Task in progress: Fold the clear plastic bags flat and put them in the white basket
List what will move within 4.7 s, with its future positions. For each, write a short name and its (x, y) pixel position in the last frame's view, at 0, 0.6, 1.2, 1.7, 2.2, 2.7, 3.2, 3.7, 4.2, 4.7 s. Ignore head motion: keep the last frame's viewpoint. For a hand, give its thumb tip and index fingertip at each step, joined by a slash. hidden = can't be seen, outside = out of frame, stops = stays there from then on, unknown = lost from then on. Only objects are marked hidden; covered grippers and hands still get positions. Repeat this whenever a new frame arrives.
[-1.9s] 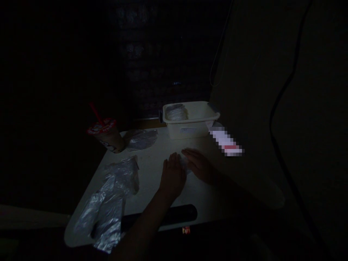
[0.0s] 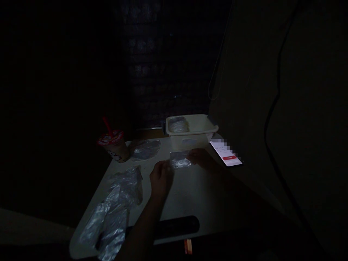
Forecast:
small folded clear plastic bag: (181, 159) (176, 141) (172, 125) hidden hidden hidden hidden hidden hidden hidden
clear plastic glove: (147, 149) (147, 149) (147, 149) (146, 151) (153, 158) (175, 175) (187, 192) (183, 190) (184, 185) (185, 184)
left hand: (168, 166)/(169, 163) (173, 170)/(173, 160) (169, 170)/(168, 163) (136, 176)/(136, 168) (143, 169)/(144, 155) (166, 162)/(167, 174) (170, 188)/(174, 179) (173, 200)/(182, 190) (178, 203)/(183, 191) (181, 192)/(179, 179)

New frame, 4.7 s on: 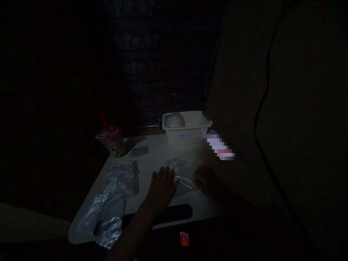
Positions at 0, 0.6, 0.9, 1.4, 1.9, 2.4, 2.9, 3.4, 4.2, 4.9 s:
clear plastic glove: (180, 176) (179, 176) (180, 176) (179, 177) (178, 178) (172, 174) (168, 174) (166, 175) stops
left hand: (176, 184)/(174, 172) (165, 174)/(167, 164) (178, 182)/(177, 172) (175, 183)/(173, 169) (176, 182)/(174, 168) (185, 200)/(181, 182) (186, 204)/(183, 184) (186, 207)/(184, 186) stops
right hand: (194, 181)/(194, 183) (201, 201)/(196, 191) (196, 199)/(195, 201) (190, 208)/(186, 196) (187, 209)/(184, 208) (190, 160)/(186, 155) (178, 172)/(172, 166) (173, 168)/(168, 165) (159, 158)/(157, 158) (164, 159)/(156, 158)

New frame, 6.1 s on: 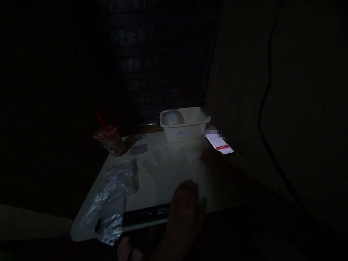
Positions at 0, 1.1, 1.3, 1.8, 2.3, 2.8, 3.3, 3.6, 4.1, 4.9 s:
clear plastic glove: (173, 173) (174, 174) (174, 174) (171, 175) (172, 174) (174, 175) (175, 176) (172, 175) (163, 172) (171, 177)
left hand: (202, 202)/(197, 183) (198, 197)/(199, 186) (197, 198)/(200, 188) (194, 205)/(201, 206) (183, 172)/(185, 162) (181, 169)/(182, 160) (180, 168)/(182, 159) (161, 177)/(161, 165) (160, 188)/(163, 177) (159, 179)/(162, 171)
right hand: (202, 157)/(202, 157) (195, 153)/(192, 152) (187, 154)/(184, 151) (179, 154)/(177, 157) (187, 155)/(184, 154) (185, 176)/(183, 158) (186, 211)/(181, 176) (182, 164)/(179, 163) (151, 158)/(150, 156) (172, 159)/(170, 162)

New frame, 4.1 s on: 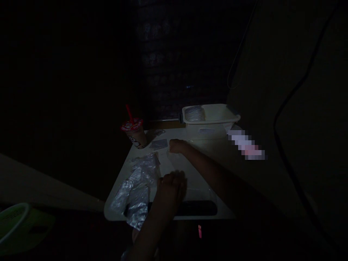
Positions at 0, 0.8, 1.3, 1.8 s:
clear plastic glove: (184, 168) (193, 174) stops
left hand: (183, 184)/(185, 174) (182, 175)/(183, 167) (187, 175)/(184, 163) (186, 174)/(183, 163)
right hand: (171, 153)/(170, 151) (193, 156)/(191, 159) (190, 162)/(184, 155) (196, 165)/(193, 154)

